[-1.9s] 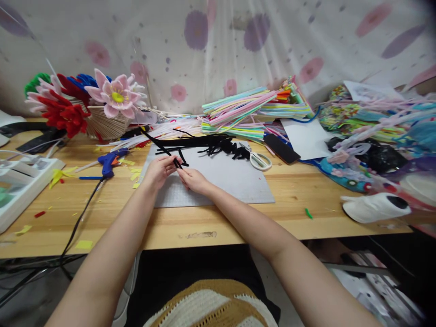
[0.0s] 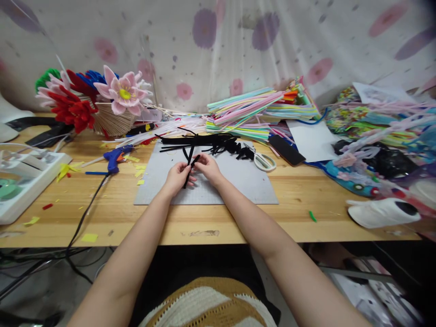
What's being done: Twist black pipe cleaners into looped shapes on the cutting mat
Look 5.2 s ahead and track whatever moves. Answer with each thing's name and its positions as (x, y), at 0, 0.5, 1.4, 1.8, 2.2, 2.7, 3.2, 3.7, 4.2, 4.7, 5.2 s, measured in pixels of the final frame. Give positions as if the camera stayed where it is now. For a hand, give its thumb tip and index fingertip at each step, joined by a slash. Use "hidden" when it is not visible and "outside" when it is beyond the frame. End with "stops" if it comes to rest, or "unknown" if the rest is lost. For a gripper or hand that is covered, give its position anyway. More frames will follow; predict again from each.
left hand: (193, 166)/(190, 168) (193, 166)/(191, 169) (195, 170)/(195, 171) (194, 171)/(197, 173) (193, 170)/(193, 170) (191, 167)/(190, 163) (186, 166)/(186, 163) (188, 166)/(184, 166) (190, 167)/(188, 167) (195, 165)/(193, 163) (201, 170)/(194, 166)
right hand: (194, 164)/(193, 158) (199, 164)/(197, 158) (200, 160)/(199, 154) (197, 163)/(192, 158) (200, 164)/(195, 159) (199, 162)/(197, 159) (198, 163)/(194, 155) (198, 164)/(190, 157) (197, 164)/(190, 156) (199, 160)/(198, 156) (205, 153)/(204, 150)

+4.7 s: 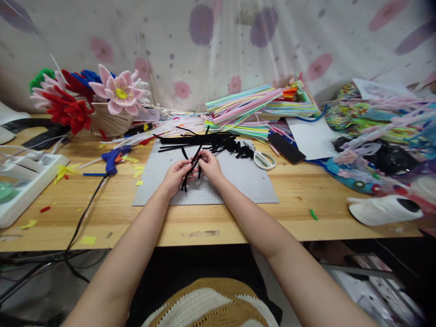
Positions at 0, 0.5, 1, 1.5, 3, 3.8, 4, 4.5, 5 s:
bunch of black pipe cleaners: (193, 163) (195, 164) (189, 161) (188, 157) (209, 155) (209, 160) (207, 158) (196, 142) (192, 138)
left hand: (194, 165)/(192, 163) (200, 170)/(193, 165) (193, 169)/(191, 163) (196, 169)/(195, 172) (199, 169)/(195, 174) (212, 168)/(203, 170) (210, 163)/(205, 167) (203, 144)/(197, 150) (199, 135)/(196, 143)
right hand: (198, 159)/(197, 156) (204, 153)/(203, 149) (193, 164)/(189, 161) (191, 158)/(191, 157) (211, 143)/(215, 150) (209, 145)/(215, 152) (206, 146)/(212, 153) (202, 153)/(205, 158) (202, 156)/(205, 161)

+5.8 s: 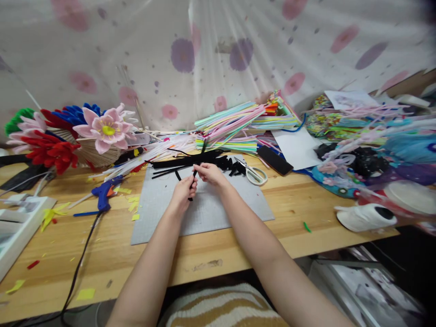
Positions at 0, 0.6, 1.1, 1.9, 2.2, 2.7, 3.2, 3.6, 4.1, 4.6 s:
bunch of black pipe cleaners: (196, 173) (193, 167) (196, 163) (195, 176) (193, 174) (190, 175) (190, 176) (188, 182) (189, 179) (187, 174)
left hand: (194, 175)/(197, 181) (190, 172)/(193, 178) (193, 176)/(192, 184) (197, 177)/(197, 184) (195, 180)/(196, 185) (191, 189)/(192, 194) (191, 180)/(192, 185) (188, 183)/(189, 184) (187, 184)/(192, 186) (189, 184)/(187, 183)
right hand: (192, 166)/(195, 172) (191, 159)/(195, 164) (195, 152)/(199, 158) (190, 166)/(200, 172) (189, 165)/(198, 170) (185, 164)/(194, 170) (185, 170)/(194, 173) (187, 172)/(192, 173) (189, 183)/(186, 181) (187, 180)/(190, 178)

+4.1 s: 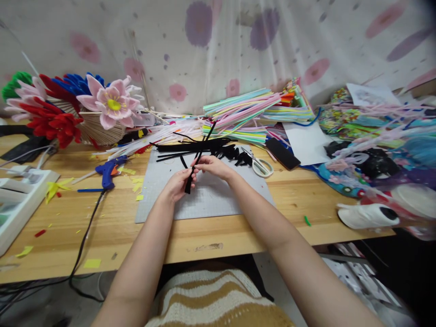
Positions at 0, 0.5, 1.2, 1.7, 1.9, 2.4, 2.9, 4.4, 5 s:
bunch of black pipe cleaners: (195, 163) (194, 159) (195, 160) (188, 163) (186, 156) (190, 154) (193, 151) (192, 166) (197, 169)
left hand: (193, 169)/(197, 171) (194, 169)/(194, 167) (199, 162)/(199, 165) (191, 159)/(192, 162) (188, 158)/(190, 159) (192, 160)/(193, 161) (194, 163)/(196, 164) (186, 155)/(188, 152) (197, 167)/(200, 166)
right hand: (195, 168)/(192, 166) (193, 164)/(196, 164) (195, 157)/(197, 160) (197, 144)/(198, 135) (213, 134)/(212, 126) (190, 156)/(194, 156) (193, 159)/(197, 160) (192, 166)/(192, 170) (200, 162)/(198, 167)

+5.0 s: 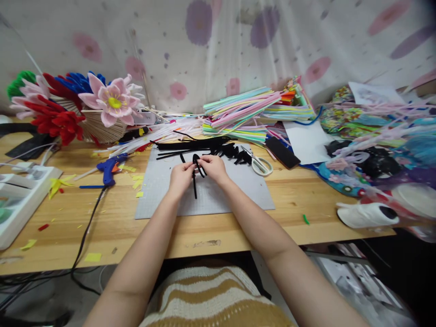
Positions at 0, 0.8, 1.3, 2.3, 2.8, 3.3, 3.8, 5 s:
bunch of black pipe cleaners: (196, 167) (201, 174) (202, 178) (195, 171) (190, 163) (194, 165) (193, 169) (198, 168)
left hand: (196, 165)/(199, 164) (193, 158)/(196, 159) (195, 161)/(195, 164) (187, 158)/(185, 162) (188, 152)/(190, 158) (193, 157)/(197, 159) (199, 164)/(200, 168) (200, 160)/(197, 163)
right hand: (199, 160)/(197, 165) (192, 165)/(193, 169) (192, 169)/(192, 172) (190, 167)/(189, 174) (191, 167)/(191, 174) (193, 170)/(194, 177) (202, 160)/(202, 165) (198, 159)/(200, 161)

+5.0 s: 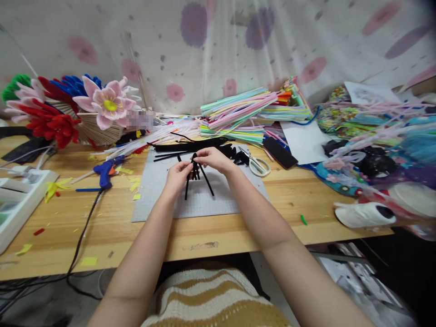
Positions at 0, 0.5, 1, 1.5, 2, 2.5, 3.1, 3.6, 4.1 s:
left hand: (196, 162)/(194, 165) (198, 164)/(197, 166) (200, 167)/(195, 167) (200, 168)/(197, 168) (200, 167)/(197, 168) (198, 167)/(196, 168) (199, 170)/(198, 173) (197, 168)/(198, 170) (197, 171)/(197, 174)

